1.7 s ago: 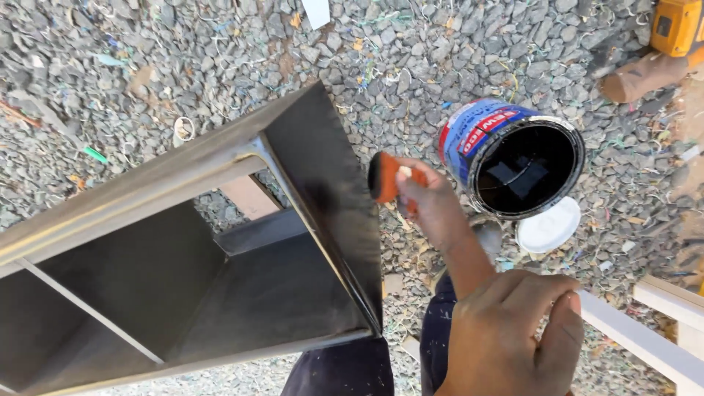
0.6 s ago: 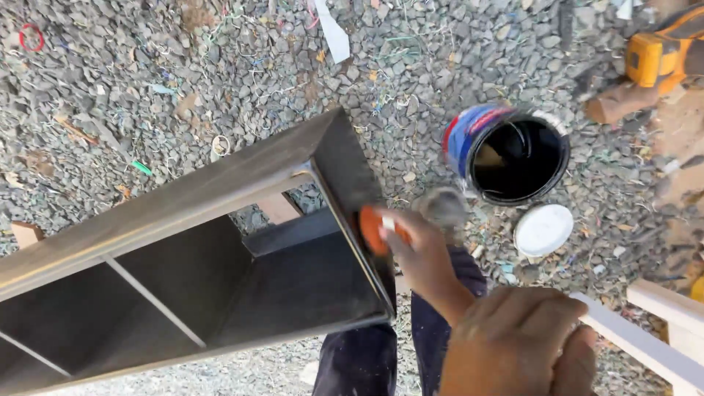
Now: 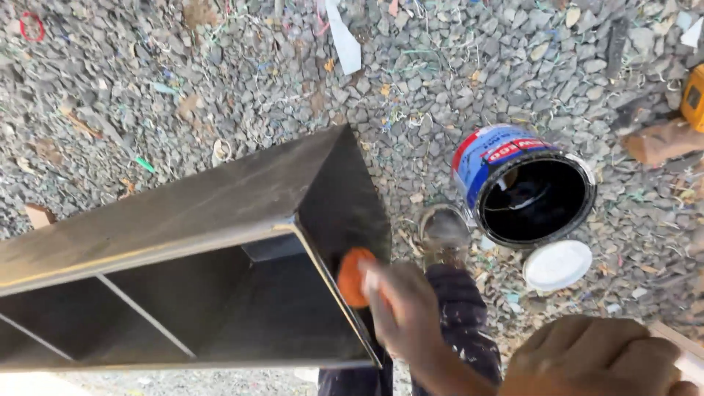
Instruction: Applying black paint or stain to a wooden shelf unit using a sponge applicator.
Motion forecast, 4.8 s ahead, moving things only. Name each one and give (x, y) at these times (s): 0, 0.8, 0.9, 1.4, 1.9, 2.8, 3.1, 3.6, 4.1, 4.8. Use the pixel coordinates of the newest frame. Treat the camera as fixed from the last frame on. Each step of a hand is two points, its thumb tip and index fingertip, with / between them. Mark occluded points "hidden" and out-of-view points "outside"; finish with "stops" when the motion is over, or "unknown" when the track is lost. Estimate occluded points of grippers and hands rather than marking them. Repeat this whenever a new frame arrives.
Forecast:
orange cloth-wrapped sponge applicator: (356, 277) (371, 175) (361, 207) (368, 157) (349, 182) (526, 205) (521, 174) (527, 200) (528, 208) (348, 165)
left hand: (684, 358)/(671, 363) (553, 291)/(532, 276) (572, 292)/(551, 283) (539, 273)/(528, 246) (501, 287)/(510, 263) (486, 320)/(484, 300) (492, 333)/(486, 317) (490, 330)/(483, 313) (486, 328)/(482, 311) (515, 333)/(528, 309)
right hand: (373, 285)/(362, 268) (380, 164)/(374, 165) (372, 194)/(369, 203) (376, 149)/(371, 146) (357, 174)/(355, 168) (519, 208)/(545, 189) (524, 178)/(529, 180) (544, 190)/(536, 192) (541, 199)/(542, 200) (355, 157)/(352, 149)

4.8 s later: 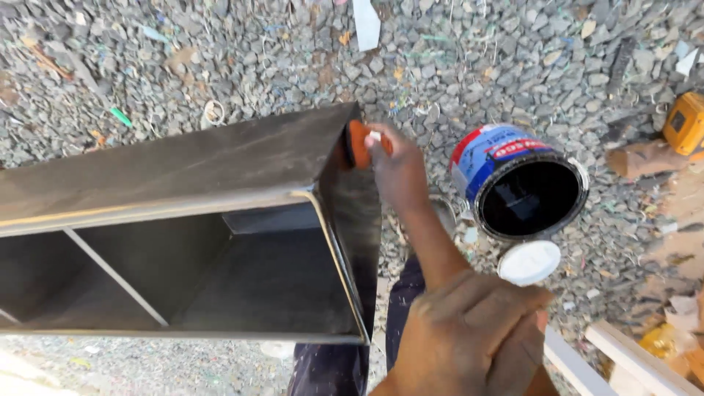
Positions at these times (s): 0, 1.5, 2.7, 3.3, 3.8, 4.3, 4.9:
orange cloth-wrapped sponge applicator: (359, 144) (338, 175) (313, 313) (291, 350) (278, 373) (296, 373) (335, 389)
left hand: (542, 312)/(551, 292) (243, 114)/(235, 150) (197, 138)/(223, 154) (229, 342)/(239, 333) outside outside outside
right hand: (368, 136)/(363, 128) (354, 169)/(340, 156) (329, 326)/(309, 336) (312, 325)/(327, 327) (280, 378)/(281, 361) (287, 389)/(288, 388) (344, 393)/(344, 374)

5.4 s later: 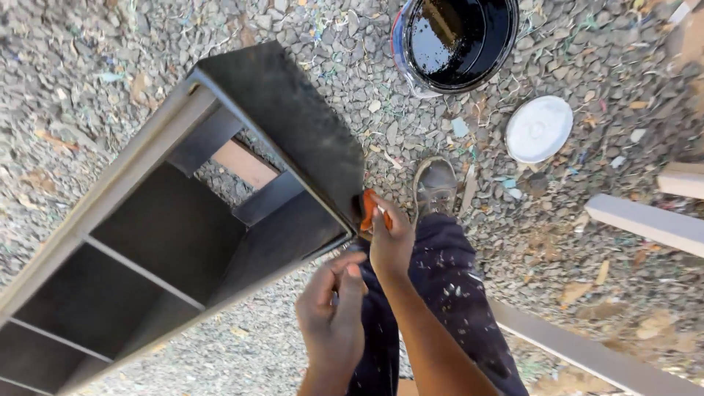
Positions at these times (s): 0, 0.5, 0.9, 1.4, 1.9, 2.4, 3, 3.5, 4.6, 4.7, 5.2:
orange cloth-wrapped sponge applicator: (368, 210) (370, 165) (364, 311) (376, 169) (369, 183) (359, 267) (406, 252) (483, 121) (584, 244) (624, 342) outside
blue and red can of black paint: (455, 38) (455, 38) (455, 38) (455, 38) (455, 38) (455, 38) (455, 38) (455, 38) (464, 107) (464, 160) outside
left hand: (354, 270)/(363, 258) (435, 245)/(442, 242) (519, 279)/(532, 282) (459, 272)/(478, 260) (500, 249)/(498, 245) (572, 298)/(575, 285) (563, 306)/(568, 287) (426, 176)/(432, 170) (380, 218)/(376, 210) (365, 228)/(368, 223) outside
right hand: (378, 211)/(372, 197) (380, 160)/(375, 156) (408, 203)/(392, 207) (387, 170)/(382, 160) (378, 187)/(366, 178) (370, 265)/(365, 264) (408, 228)/(397, 242) (483, 98)/(483, 101) (544, 209)/(491, 146) (568, 330)/(498, 222) outside

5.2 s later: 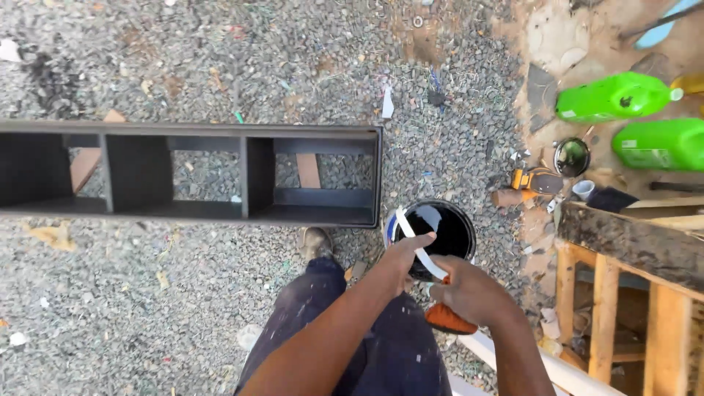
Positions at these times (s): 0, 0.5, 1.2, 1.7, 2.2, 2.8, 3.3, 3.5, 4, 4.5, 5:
orange cloth-wrapped sponge applicator: (450, 319) outside (430, 370) (529, 269) outside outside outside outside outside outside outside
blue and red can of black paint: (431, 240) (380, 223) (311, 219) (359, 194) (458, 106) (456, 23) outside outside outside outside outside
left hand: (432, 233)/(421, 249) (343, 269)/(339, 268) (252, 302)/(264, 274) (332, 268)/(315, 249) (484, 177)/(443, 175) (460, 89)/(441, 90) outside outside outside outside outside
right hand: (425, 286)/(433, 254) outside/(437, 324) (464, 362)/(430, 326) (567, 232)/(542, 231) outside outside outside outside outside outside outside

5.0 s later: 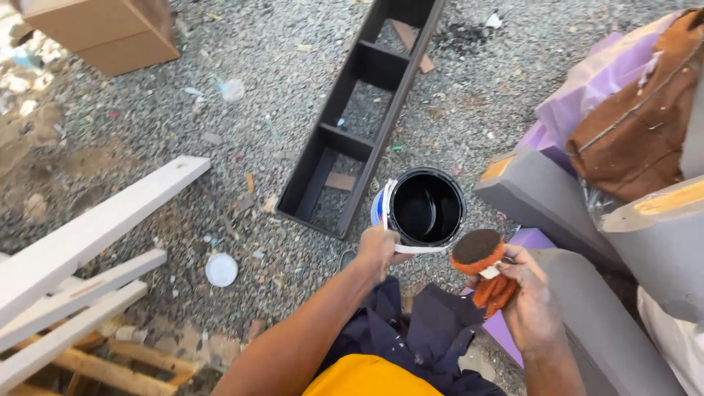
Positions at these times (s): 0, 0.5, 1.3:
orange cloth-wrapped sponge applicator: (480, 256) (470, 166) (468, 84)
blue and red can of black paint: (421, 209) (417, 152) (444, 91)
left hand: (397, 244)/(400, 230) (398, 187)/(400, 181) (442, 106)/(441, 103)
right hand: (503, 266)/(489, 254) (487, 172)/(479, 161) (469, 76)/(472, 85)

